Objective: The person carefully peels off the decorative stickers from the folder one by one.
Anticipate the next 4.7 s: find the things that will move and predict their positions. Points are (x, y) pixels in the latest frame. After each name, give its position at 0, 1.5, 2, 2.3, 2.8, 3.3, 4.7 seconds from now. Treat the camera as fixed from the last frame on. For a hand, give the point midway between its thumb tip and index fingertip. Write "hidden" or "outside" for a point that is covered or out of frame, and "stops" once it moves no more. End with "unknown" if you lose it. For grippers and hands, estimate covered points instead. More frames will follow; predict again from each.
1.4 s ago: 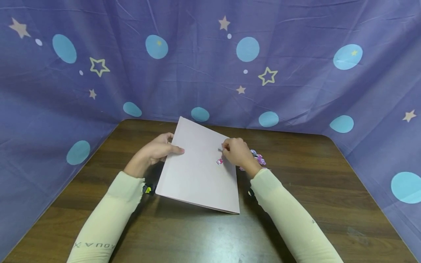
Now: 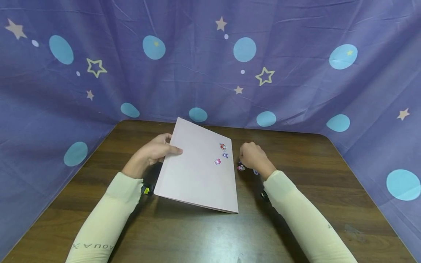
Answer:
pink and white cartoon sticker: (218, 161) (217, 162) (217, 162) (218, 163) (235, 161) (243, 162) hidden
right hand: (240, 157) (214, 162) (216, 162) (218, 162) (234, 161) (246, 161) (220, 157)

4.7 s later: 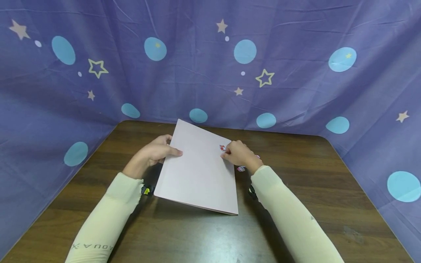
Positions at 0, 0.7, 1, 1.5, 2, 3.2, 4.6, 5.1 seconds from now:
blue and white cartoon sticker: (224, 156) (227, 156) (229, 156) (231, 156) (245, 158) (243, 161) stops
right hand: (220, 157) (223, 155) (224, 155) (231, 155) (245, 156) (233, 152) (221, 151) (221, 148)

